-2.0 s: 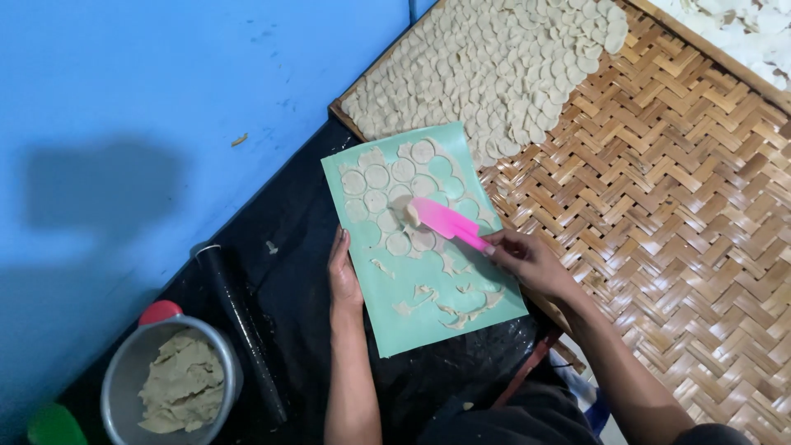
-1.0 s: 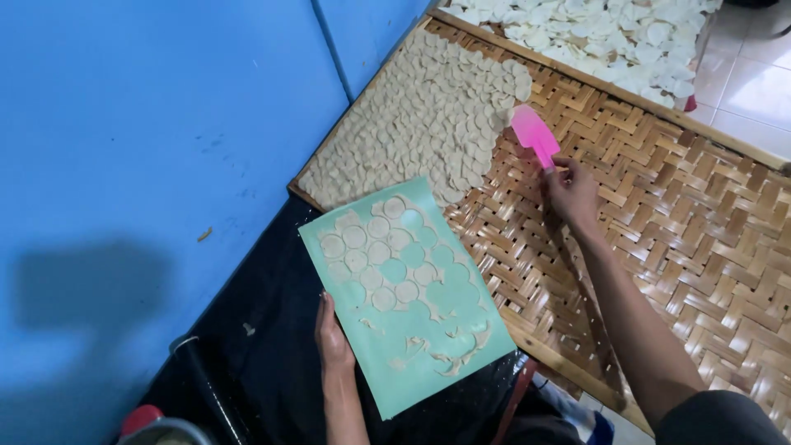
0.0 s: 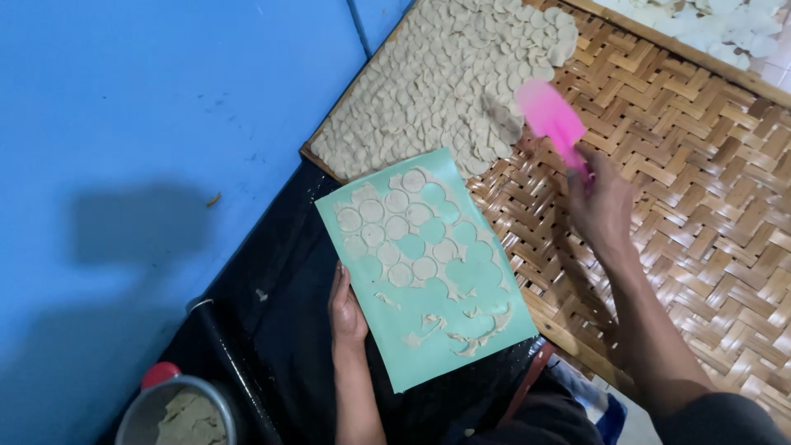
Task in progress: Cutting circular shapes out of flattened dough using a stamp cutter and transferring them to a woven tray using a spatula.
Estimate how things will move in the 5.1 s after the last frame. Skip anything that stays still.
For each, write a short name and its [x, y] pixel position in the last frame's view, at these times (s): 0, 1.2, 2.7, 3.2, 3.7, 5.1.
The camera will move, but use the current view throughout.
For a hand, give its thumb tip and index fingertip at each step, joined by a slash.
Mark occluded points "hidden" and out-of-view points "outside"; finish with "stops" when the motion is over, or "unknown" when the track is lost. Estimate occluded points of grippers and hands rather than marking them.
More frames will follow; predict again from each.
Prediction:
pink spatula: [557, 125] [461, 197] [579, 101] [595, 90] [455, 216] [453, 223]
round dough piece: [414, 180] [414, 180] [552, 69] [561, 67] hidden hidden
right hand: [574, 170]/[581, 148] [488, 230]/[487, 213] [582, 138]/[592, 128] [601, 143]/[609, 117] [491, 250]/[487, 229] [492, 256]/[486, 243]

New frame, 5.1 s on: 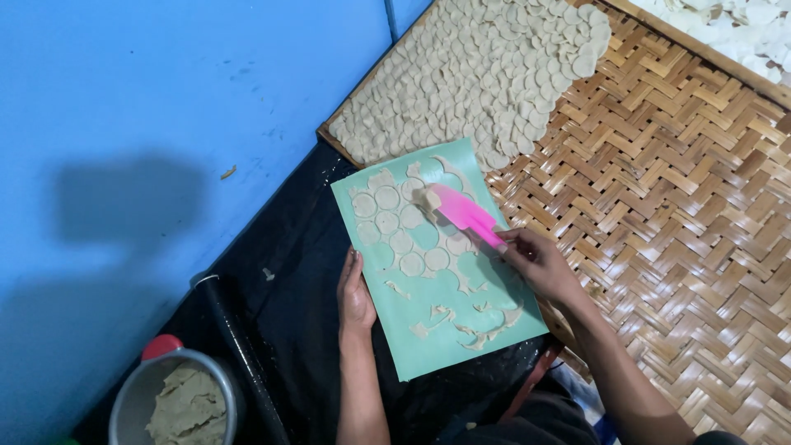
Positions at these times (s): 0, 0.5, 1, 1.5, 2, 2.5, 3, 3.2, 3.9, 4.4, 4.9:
pink spatula: [466, 215] [489, 189] [472, 221] [469, 218] [473, 222] [469, 218] [489, 233] [502, 217] [484, 215] [499, 186] [597, 105]
round dough piece: [431, 198] [466, 160] [437, 210] [433, 205] [435, 206] [435, 206] [435, 206] [435, 206] [435, 206] [462, 164] [570, 75]
right hand: [504, 251]/[498, 237] [517, 239]/[508, 229] [511, 253]/[506, 241] [510, 252]/[503, 231] [513, 257]/[506, 238] [505, 252]/[501, 235] [526, 263]/[525, 246] [536, 255]/[537, 240] [515, 250]/[515, 233] [528, 227]/[526, 220] [604, 144]/[614, 137]

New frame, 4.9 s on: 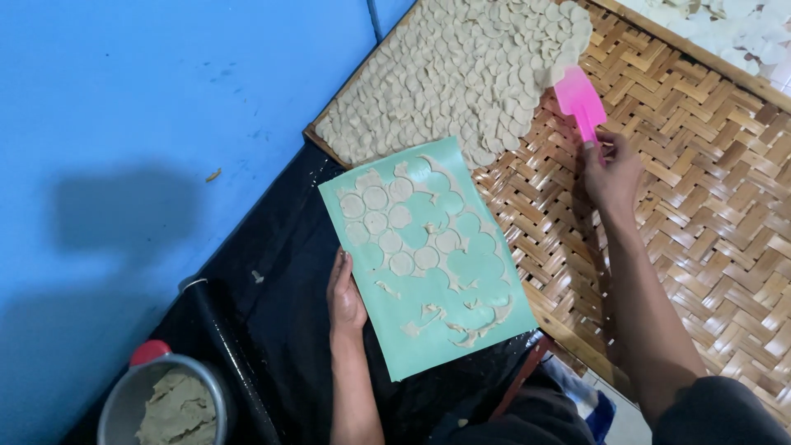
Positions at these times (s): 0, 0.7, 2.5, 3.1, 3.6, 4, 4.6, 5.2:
pink spatula: [582, 104] [548, 144] [464, 235] [460, 231] [468, 228] [465, 224] stops
left hand: [347, 253]/[356, 234] [347, 256]/[356, 237] [354, 280]/[358, 258] [350, 262]/[359, 241] [352, 264]/[363, 245] stops
right hand: [590, 142]/[599, 135] [564, 196]/[568, 177] outside [486, 268]/[499, 252] [510, 254]/[524, 240] [513, 256]/[519, 248] [501, 254]/[499, 243] [500, 257]/[501, 241]

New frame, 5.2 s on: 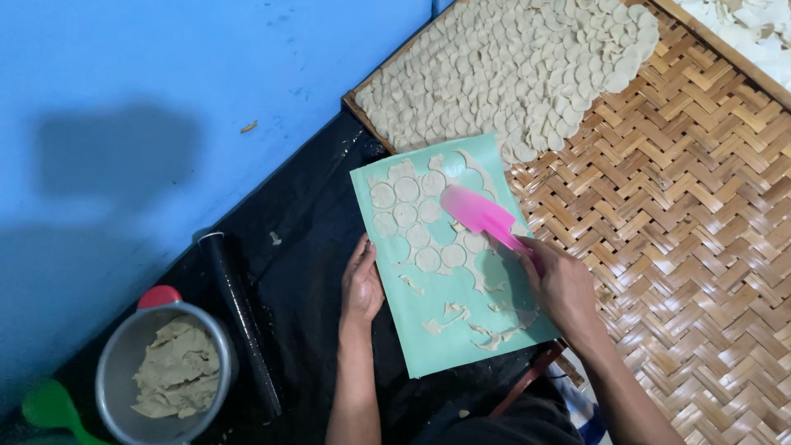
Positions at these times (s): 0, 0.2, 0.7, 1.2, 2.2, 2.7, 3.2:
pink spatula: [482, 216] [476, 220] [473, 225] [481, 231] [494, 211] [475, 225] [507, 222]
right hand: [519, 256]/[521, 240] [515, 257]/[515, 241] [511, 264]/[508, 251] [523, 273]/[513, 265] [528, 255]/[528, 238] [515, 264]/[515, 246] [544, 265]/[549, 248]

